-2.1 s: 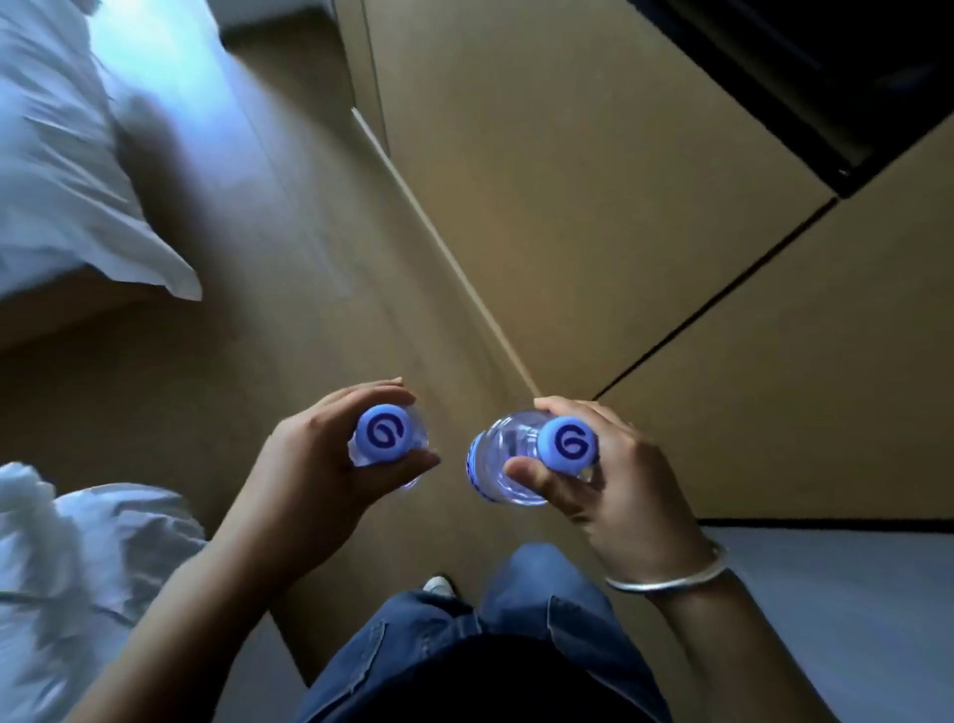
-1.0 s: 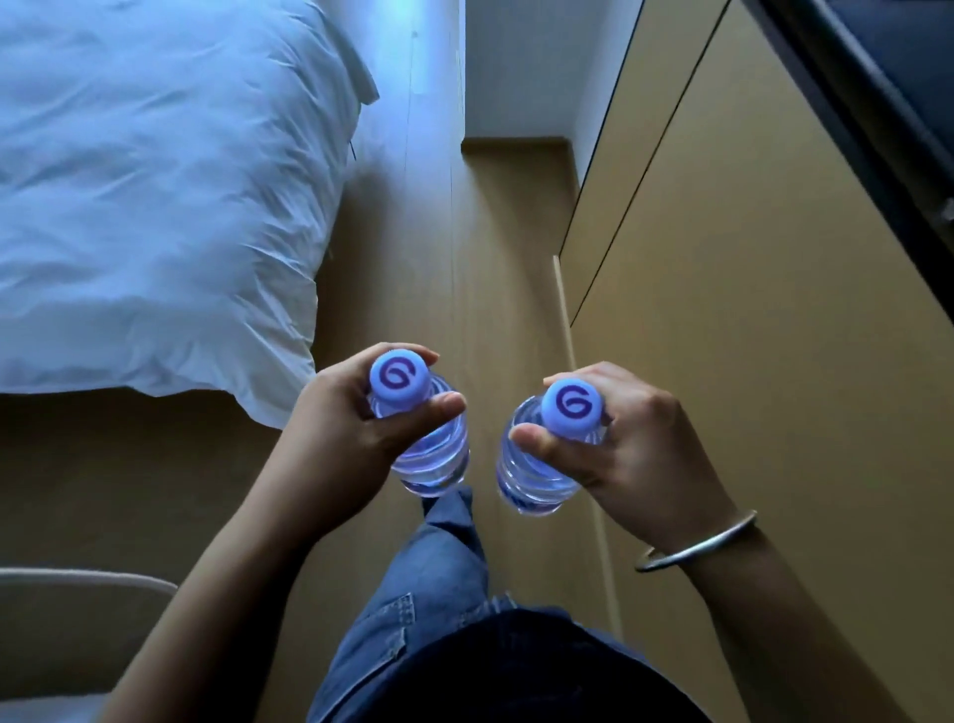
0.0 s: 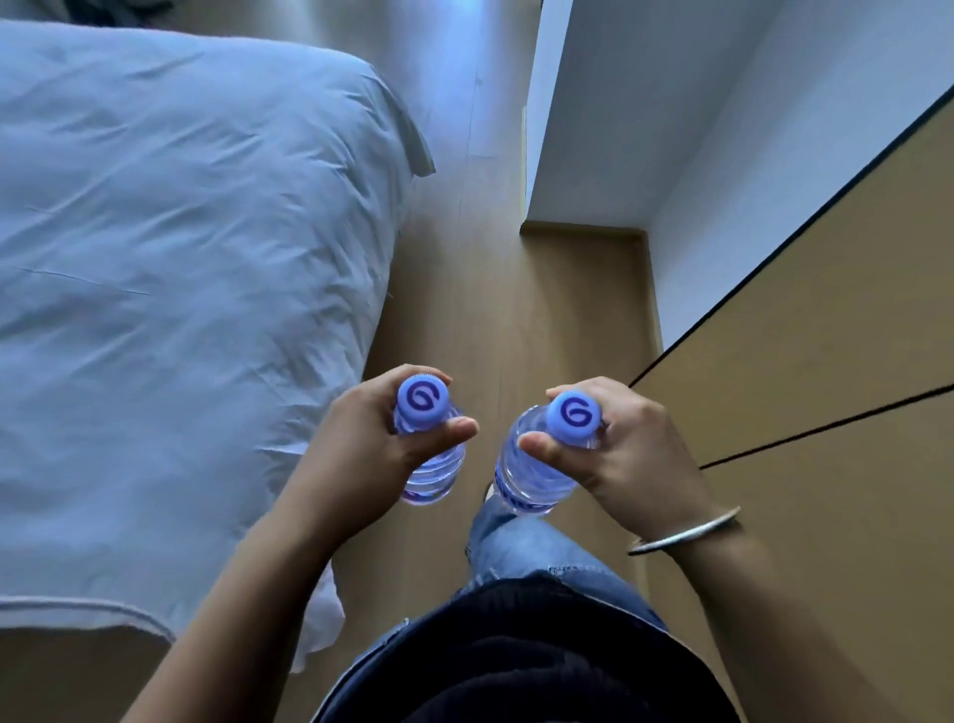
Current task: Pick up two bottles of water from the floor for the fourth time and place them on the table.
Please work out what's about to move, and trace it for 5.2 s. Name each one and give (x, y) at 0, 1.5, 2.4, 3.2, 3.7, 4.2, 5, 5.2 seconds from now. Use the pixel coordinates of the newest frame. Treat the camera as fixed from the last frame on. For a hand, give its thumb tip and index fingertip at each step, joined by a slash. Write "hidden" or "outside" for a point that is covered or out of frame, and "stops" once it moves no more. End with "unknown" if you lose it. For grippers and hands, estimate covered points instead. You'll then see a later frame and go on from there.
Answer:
clear water bottle with blue cap: (429, 443) outside outside outside outside outside outside outside
clear water bottle with blue cap: (543, 455) outside outside outside outside outside outside outside
left hand: (476, 424)/(454, 398) outside outside outside outside outside outside outside
right hand: (520, 433)/(542, 420) outside outside outside outside outside outside outside

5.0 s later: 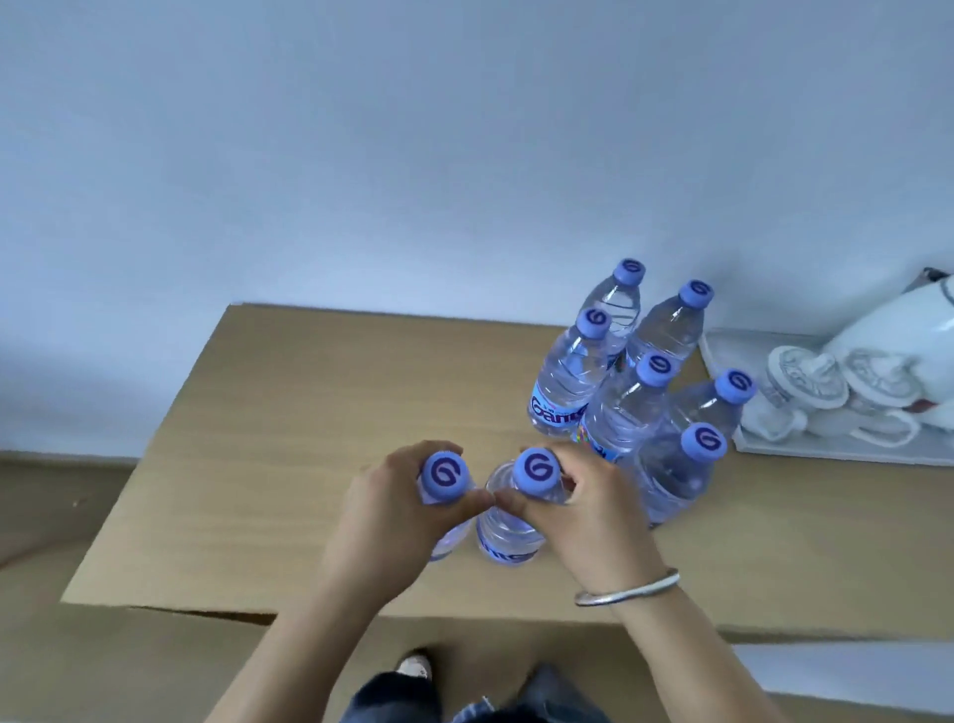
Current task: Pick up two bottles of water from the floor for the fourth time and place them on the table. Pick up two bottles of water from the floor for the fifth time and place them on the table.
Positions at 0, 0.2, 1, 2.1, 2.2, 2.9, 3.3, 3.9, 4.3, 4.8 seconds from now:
clear water bottle with blue cap: (446, 507) (439, 460) (466, 423) hidden hidden hidden hidden hidden hidden hidden
clear water bottle with blue cap: (517, 510) (491, 467) (498, 440) outside hidden hidden hidden hidden hidden hidden
left hand: (501, 490)/(474, 465) (480, 454)/(465, 424) (502, 405)/(495, 384) outside outside outside outside outside outside outside
right hand: (489, 490)/(524, 491) (486, 464)/(507, 464) (504, 438)/(525, 426) outside outside outside outside unknown

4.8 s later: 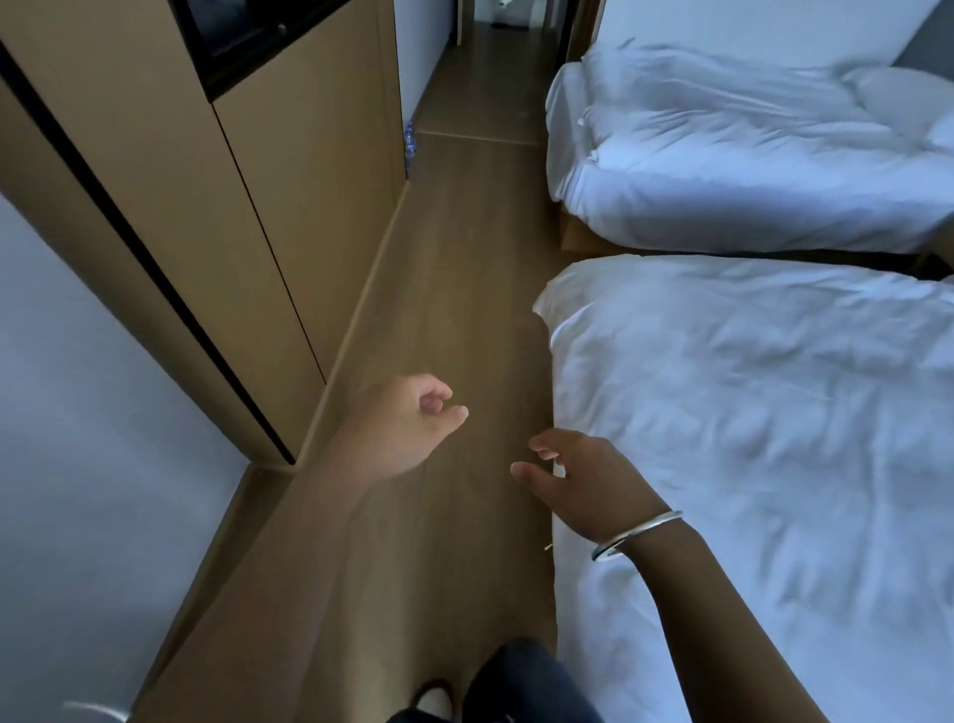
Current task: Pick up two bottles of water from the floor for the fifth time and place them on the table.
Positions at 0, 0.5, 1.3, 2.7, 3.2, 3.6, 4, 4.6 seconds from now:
left hand: (466, 404)/(455, 393) (513, 221)/(502, 224) (456, 89)/(448, 95) (452, 12)/(444, 19) (448, 6)/(442, 14) (451, 8)/(447, 15) (440, 28)/(435, 37) (424, 74)/(418, 83)
right hand: (513, 458)/(529, 448) (542, 239)/(547, 243) (478, 100)/(481, 106) (465, 15)/(467, 22) (458, 3)/(460, 10) (464, 5)/(465, 11) (448, 15)/(449, 20) (432, 57)/(433, 61)

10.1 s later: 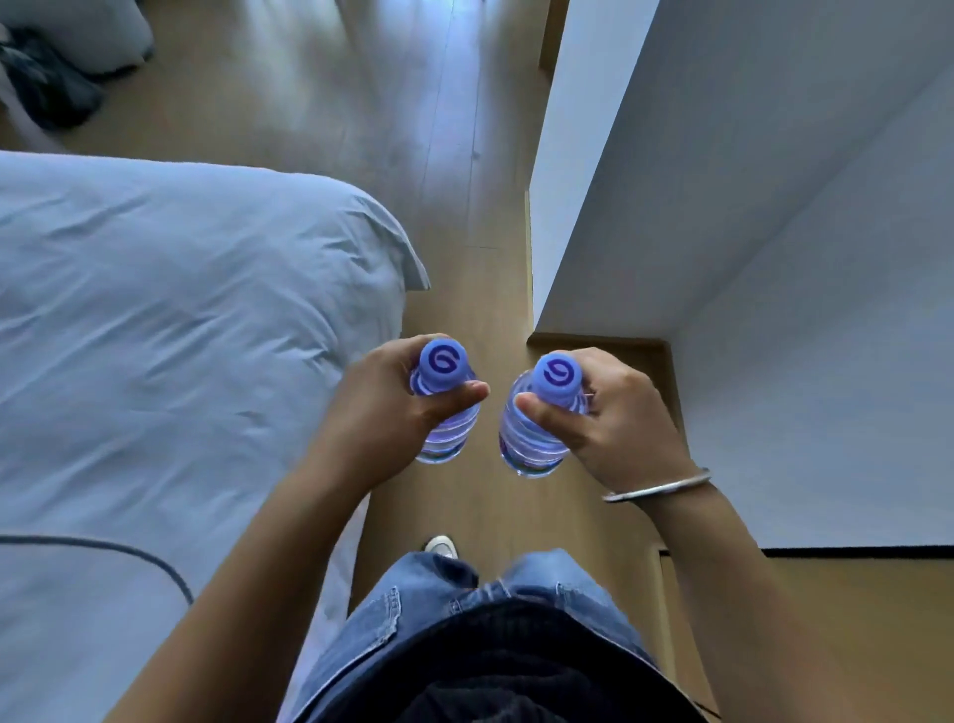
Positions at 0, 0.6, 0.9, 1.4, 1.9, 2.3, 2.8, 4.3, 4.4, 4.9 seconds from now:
clear water bottle with blue cap: (444, 402) (422, 95) outside outside outside outside outside outside stops
clear water bottle with blue cap: (540, 417) (494, 213) (501, 115) (487, 26) outside outside outside outside stops
left hand: (489, 384)/(473, 375) (453, 120)/(441, 98) (452, 6)/outside outside outside outside outside outside outside outside
right hand: (519, 388)/(529, 376) (466, 101)/(476, 122) outside/(484, 12) outside outside outside outside outside outside outside

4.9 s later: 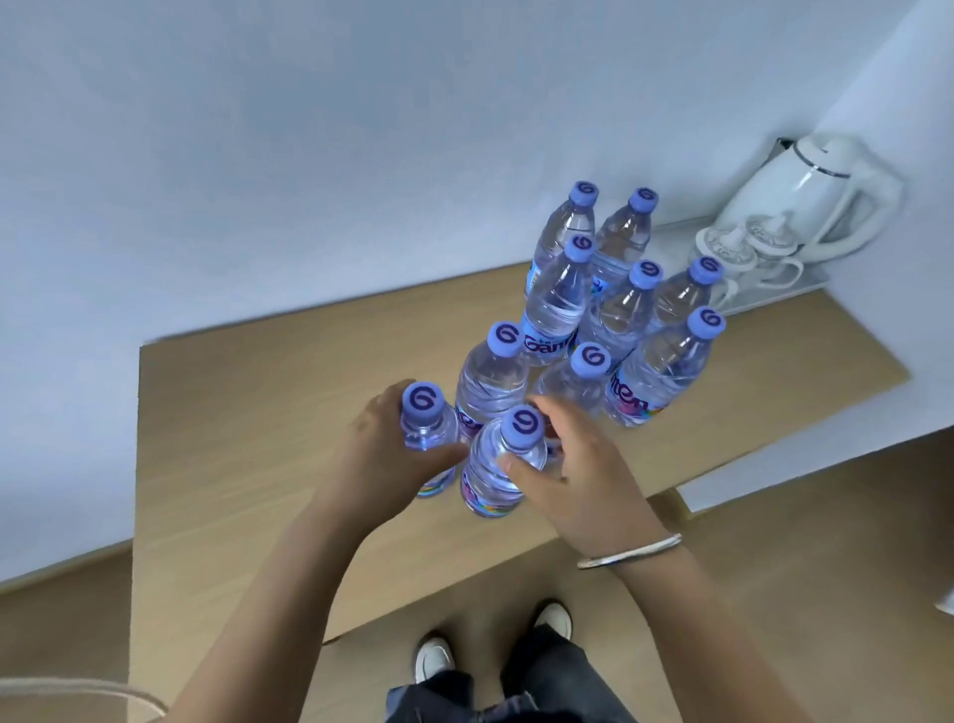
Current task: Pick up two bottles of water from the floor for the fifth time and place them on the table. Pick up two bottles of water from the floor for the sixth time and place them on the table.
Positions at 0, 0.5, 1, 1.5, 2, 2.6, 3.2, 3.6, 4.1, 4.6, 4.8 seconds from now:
clear water bottle with blue cap: (429, 438) (452, 450) hidden hidden hidden hidden hidden hidden hidden hidden hidden
clear water bottle with blue cap: (501, 462) (468, 450) (468, 450) hidden hidden hidden hidden hidden hidden hidden hidden
left hand: (463, 444)/(443, 408) (598, 516)/(556, 520) outside outside outside outside outside outside outside outside outside
right hand: (500, 449)/(517, 392) (651, 520)/(662, 470) outside outside outside outside outside outside outside outside outside

